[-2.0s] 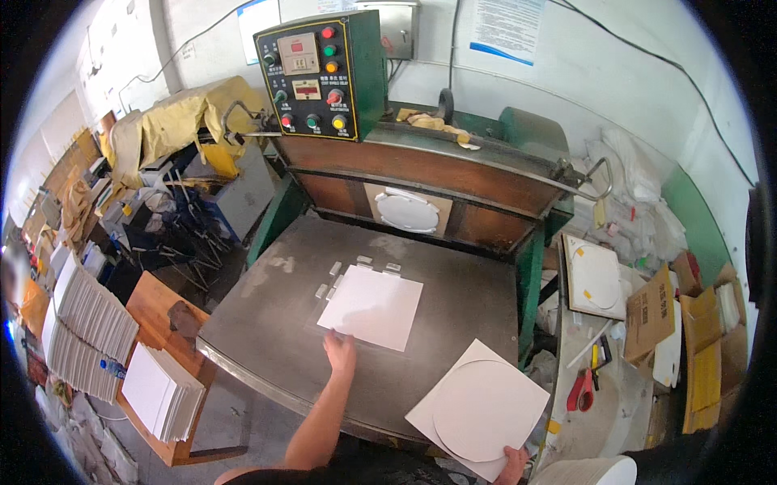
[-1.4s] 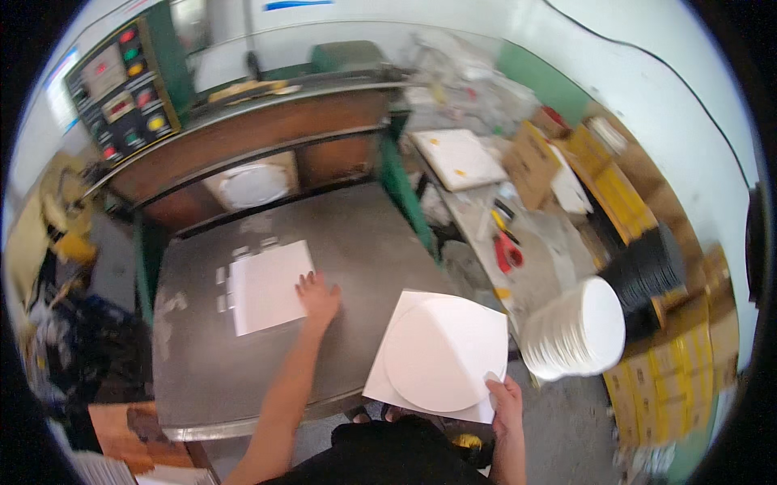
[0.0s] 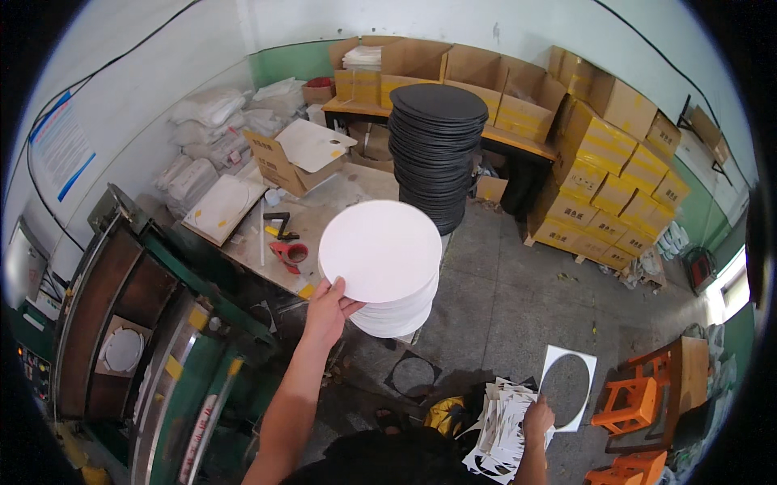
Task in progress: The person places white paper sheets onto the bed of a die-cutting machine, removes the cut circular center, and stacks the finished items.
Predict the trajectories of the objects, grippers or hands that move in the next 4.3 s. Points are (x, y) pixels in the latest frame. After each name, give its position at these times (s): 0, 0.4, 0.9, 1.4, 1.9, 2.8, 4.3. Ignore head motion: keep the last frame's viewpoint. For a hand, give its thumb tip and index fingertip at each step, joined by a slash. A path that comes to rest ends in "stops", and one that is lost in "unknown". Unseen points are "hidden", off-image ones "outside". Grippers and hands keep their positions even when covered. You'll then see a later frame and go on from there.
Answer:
white paper sheet with round centre: hidden hidden hidden hidden hidden (180, 402) (312, 385)
white paper sheet with round centre: hidden hidden hidden hidden hidden (202, 470) (151, 401)
white paper offcut with round hole: (567, 388) (516, 412) hidden hidden hidden hidden hidden
left hand: (339, 280)/(345, 273) (331, 290)/(334, 287) outside unknown
right hand: (534, 407)/(539, 402) (439, 417)/(448, 414) (394, 399)/(399, 400) (313, 434)/(317, 433) (264, 456)/(268, 452) (172, 382)/(174, 383) (318, 417)/(315, 404)

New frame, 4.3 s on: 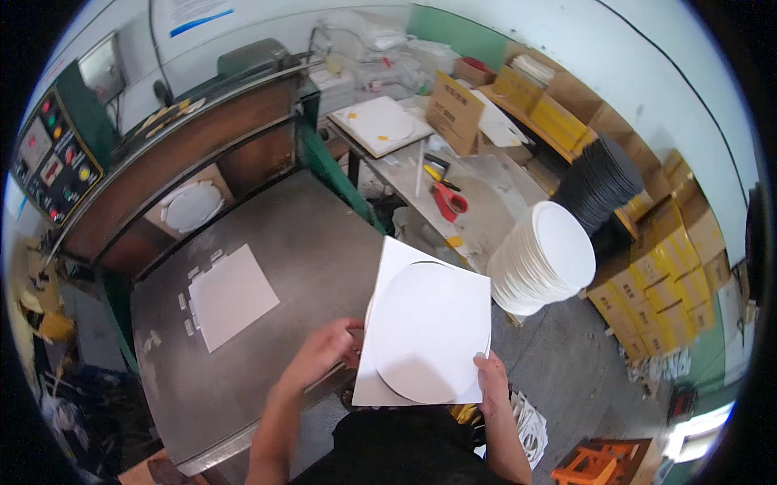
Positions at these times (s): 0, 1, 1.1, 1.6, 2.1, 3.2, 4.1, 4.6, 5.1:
white paper sheet with round centre: (429, 330) (535, 251) (555, 223) (558, 240) (557, 233) stops
white paper sheet with round centre: (232, 297) (232, 297) (232, 297) (232, 297) (232, 297) (232, 297) (218, 280) (355, 247) (402, 304)
white paper sheet with round centre: outside outside outside outside outside outside (262, 367) (231, 297) (232, 297)
white paper offcut with round hole: hidden (596, 379) (602, 413) (538, 424) hidden hidden hidden hidden hidden
left hand: (345, 328)/(356, 329) (503, 256)/(500, 240) (535, 237)/(530, 227) (533, 240)/(525, 239) (281, 479)/(275, 475) outside (277, 404)/(281, 392) (249, 330)/(252, 329) (272, 272)/(258, 261)
right hand: (477, 360)/(471, 347) (578, 398)/(577, 395) (578, 414)/(581, 414) (490, 395)/(493, 396) (465, 358)/(464, 361) (373, 403)/(374, 399) (259, 256)/(255, 255) (408, 255)/(401, 246) (456, 318)/(450, 304)

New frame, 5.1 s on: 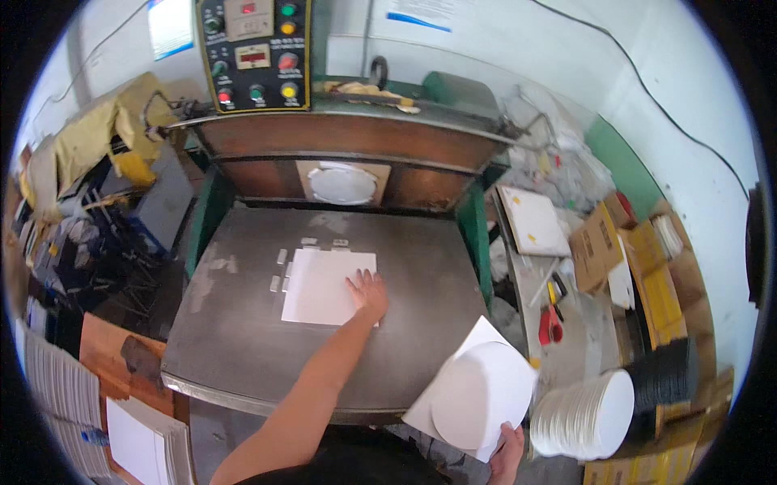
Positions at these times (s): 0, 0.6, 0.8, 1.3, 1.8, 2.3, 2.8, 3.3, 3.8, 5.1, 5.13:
white paper sheet with round centre: (477, 393) (498, 431) (580, 414) (614, 415) (613, 400) stops
white paper sheet with round centre: (330, 287) (334, 284) (334, 284) (334, 284) (334, 284) (334, 284) (334, 284) (334, 284) (334, 284) (463, 367) (461, 367)
white paper sheet with round centre: (135, 444) (135, 444) (135, 444) (135, 444) (135, 444) (135, 444) (138, 455) (116, 479) (272, 430) (322, 289) (320, 288)
white paper offcut with round hole: hidden (470, 455) outside outside hidden hidden hidden hidden hidden hidden hidden
left hand: (379, 293)/(373, 274) (472, 418)/(480, 406) (546, 404)/(553, 389) (600, 411)/(598, 403) (427, 431)/(422, 417) outside outside outside (245, 465)/(244, 446) (377, 302)/(365, 283) (377, 298)/(366, 279)
right hand: (505, 427)/(507, 413) (502, 476)/(498, 470) outside outside (468, 470)/(464, 471) (441, 438)/(441, 440) (399, 446)/(400, 448) (386, 446)/(389, 442) (385, 307)/(383, 307) (503, 392)/(506, 382) (504, 397)/(507, 387)

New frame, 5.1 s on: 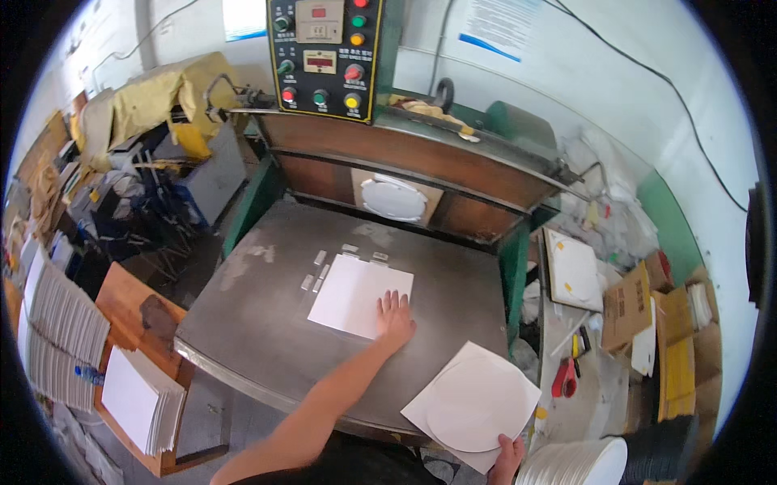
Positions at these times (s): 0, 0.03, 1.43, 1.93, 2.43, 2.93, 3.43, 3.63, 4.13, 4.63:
white paper sheet with round centre: (474, 405) (471, 405) (607, 472) (597, 481) (602, 475) stops
white paper sheet with round centre: (130, 398) (130, 398) (130, 398) (130, 398) (130, 398) (130, 398) (128, 402) (127, 398) (144, 436) (259, 410)
left hand: (409, 322)/(403, 301) (411, 318)/(405, 298) (594, 465)/(597, 457) (595, 474)/(593, 468) (299, 440)/(302, 436) (186, 451)/(183, 447) (146, 439)/(149, 440) (148, 436)/(150, 437) (154, 468)/(156, 458) (230, 439)/(231, 423)
right hand: (503, 438)/(509, 430) (502, 444)/(509, 435) outside outside outside (378, 484)/(382, 479) (363, 462)/(366, 457) (365, 470)/(369, 464) (365, 444)/(361, 440) (400, 299)/(399, 299)

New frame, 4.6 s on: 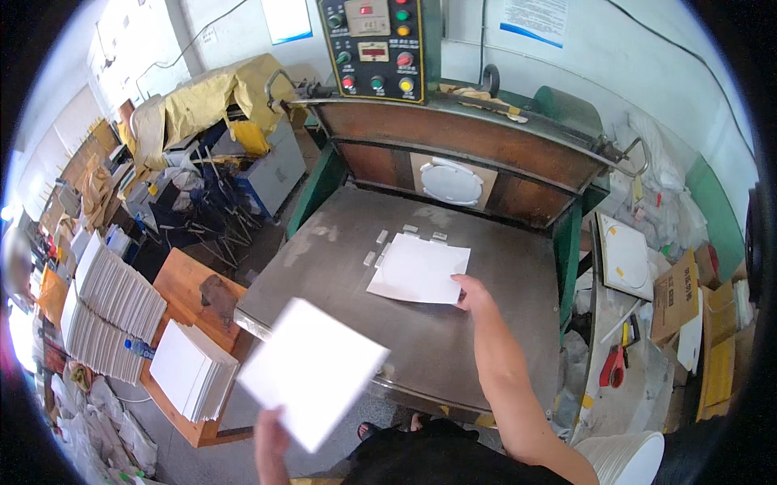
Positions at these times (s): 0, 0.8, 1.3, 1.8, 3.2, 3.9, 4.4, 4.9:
white paper sheet with round centre: (420, 269) (546, 368) (537, 392) (523, 434) (640, 469) stops
white paper sheet with round centre: (313, 373) (433, 274) (425, 271) stops
white paper sheet with round centre: (180, 367) (180, 367) (180, 367) hidden hidden (185, 363) (187, 391) (209, 355)
left hand: (280, 405)/(283, 391) (442, 302)/(429, 289) (476, 294)/(469, 278) (491, 390)/(494, 397) (615, 471)/(609, 467) (195, 403)/(190, 407) (201, 432)/(206, 426) (196, 397)/(202, 386)
right hand: (458, 275)/(457, 276) (560, 403)/(564, 392) (543, 446)/(549, 437) (511, 480)/(514, 470) outside (463, 446)/(463, 451) (425, 425)/(426, 423) (456, 316)/(455, 313)

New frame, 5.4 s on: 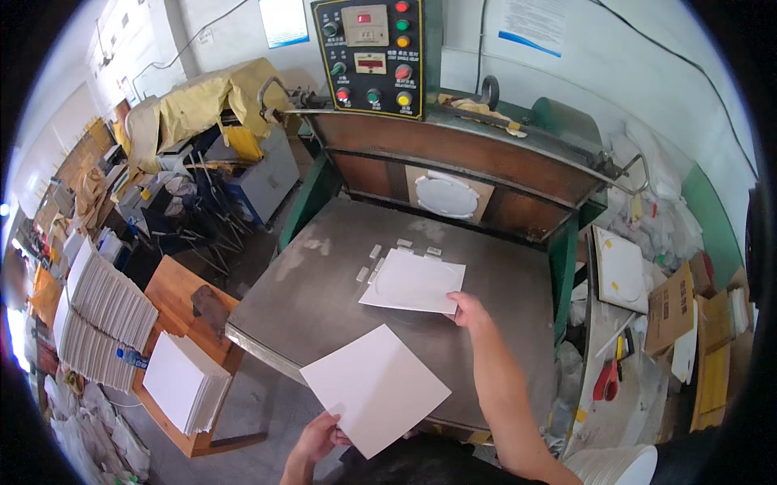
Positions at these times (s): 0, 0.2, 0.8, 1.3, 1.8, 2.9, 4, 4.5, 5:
white paper sheet with round centre: (414, 281) (456, 269) (528, 394) (523, 420) (501, 455) outside hidden hidden outside
white paper sheet with round centre: (375, 389) (399, 340) (416, 292) stops
white paper sheet with round centre: (172, 380) (172, 380) (172, 380) (172, 380) hidden hidden (173, 387) (180, 420) (226, 388)
left hand: (340, 413)/(351, 409) (381, 368)/(389, 363) (437, 321)/(427, 305) (451, 317)/(443, 299) (462, 418)/(468, 420) (630, 461)/(629, 456) (195, 425)/(186, 427) (194, 458)/(198, 453) (211, 427)/(215, 414)
right hand: (450, 292)/(448, 290) (498, 300)/(493, 293) (542, 430)/(546, 421) (530, 474)/(539, 463) outside outside (457, 462)/(454, 462) (417, 455)/(421, 453) (466, 313)/(466, 312)

